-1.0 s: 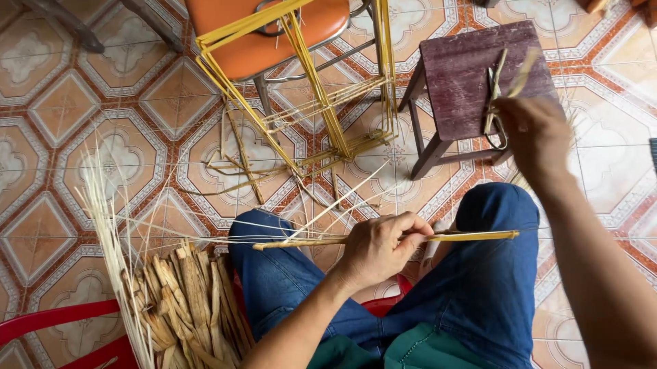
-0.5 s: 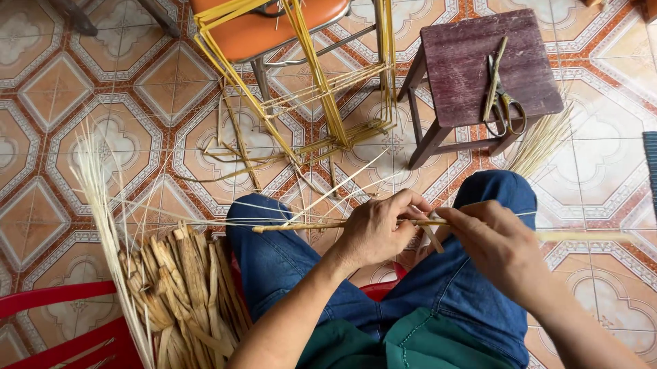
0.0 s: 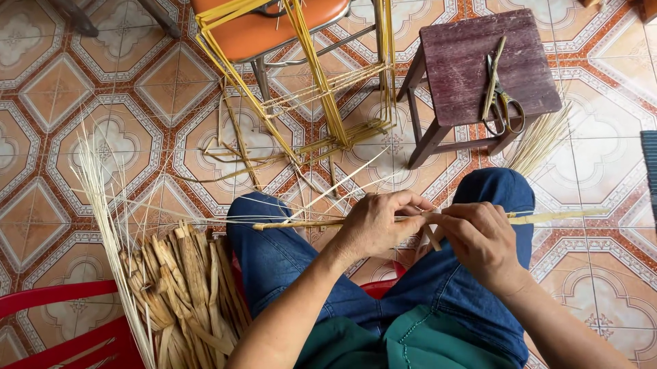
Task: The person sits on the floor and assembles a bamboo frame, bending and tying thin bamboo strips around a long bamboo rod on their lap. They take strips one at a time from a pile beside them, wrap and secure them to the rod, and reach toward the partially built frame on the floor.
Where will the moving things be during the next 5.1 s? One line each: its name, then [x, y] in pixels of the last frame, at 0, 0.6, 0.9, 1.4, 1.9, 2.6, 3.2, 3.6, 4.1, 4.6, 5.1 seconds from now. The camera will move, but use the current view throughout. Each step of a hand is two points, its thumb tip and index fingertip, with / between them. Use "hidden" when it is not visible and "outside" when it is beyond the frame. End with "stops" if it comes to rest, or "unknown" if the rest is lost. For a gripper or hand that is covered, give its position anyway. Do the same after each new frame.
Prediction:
flat tan dried fiber strip: [513, 219] [514, 226] [500, 230] [551, 195] [443, 203] [453, 240] [460, 123] [432, 213] [438, 233] [448, 234] [480, 178]
left hand: [424, 220]/[427, 208] [425, 216]/[427, 211] [431, 216]/[428, 211] [429, 211]/[422, 199] [434, 212]/[426, 209] [421, 224]/[434, 215] [426, 205]/[422, 223] [431, 204]/[422, 220] [467, 216]/[461, 214] [438, 181]/[434, 188] [449, 215]/[433, 198]
right hand: [443, 227]/[440, 216] [435, 233]/[436, 224] [440, 219]/[444, 206] [453, 217]/[441, 202] [466, 224]/[462, 216] [451, 245]/[450, 246] [468, 234]/[454, 232] [434, 225]/[428, 219] [440, 239]/[430, 235] [455, 239]/[447, 247] [533, 200]/[491, 188]

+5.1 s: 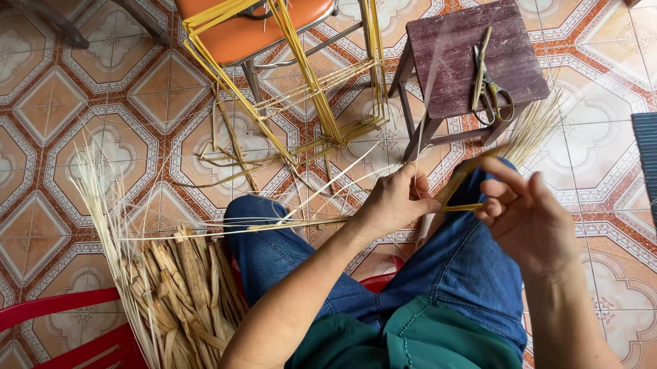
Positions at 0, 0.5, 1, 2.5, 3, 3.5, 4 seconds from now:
narrow yellow rod frame with thin strips: [378, 216] [376, 216] [377, 217] [379, 210] [378, 211] [390, 208] [385, 208]
flat tan dried fiber strip: [467, 167] [443, 172] [471, 240] [456, 148] [471, 138] [479, 139] [472, 145]
left hand: [439, 206]/[424, 190] [438, 201]/[419, 188] [424, 182]/[428, 188] [398, 193]/[395, 192] [439, 202]/[436, 189] [199, 243]/[181, 235] outside/[4, 353]
right hand: [519, 186]/[478, 177] [439, 209]/[451, 179] [473, 232]/[466, 242] [441, 187]/[450, 184] [452, 182]/[456, 182] [462, 186]/[468, 187] [459, 187]/[464, 189]

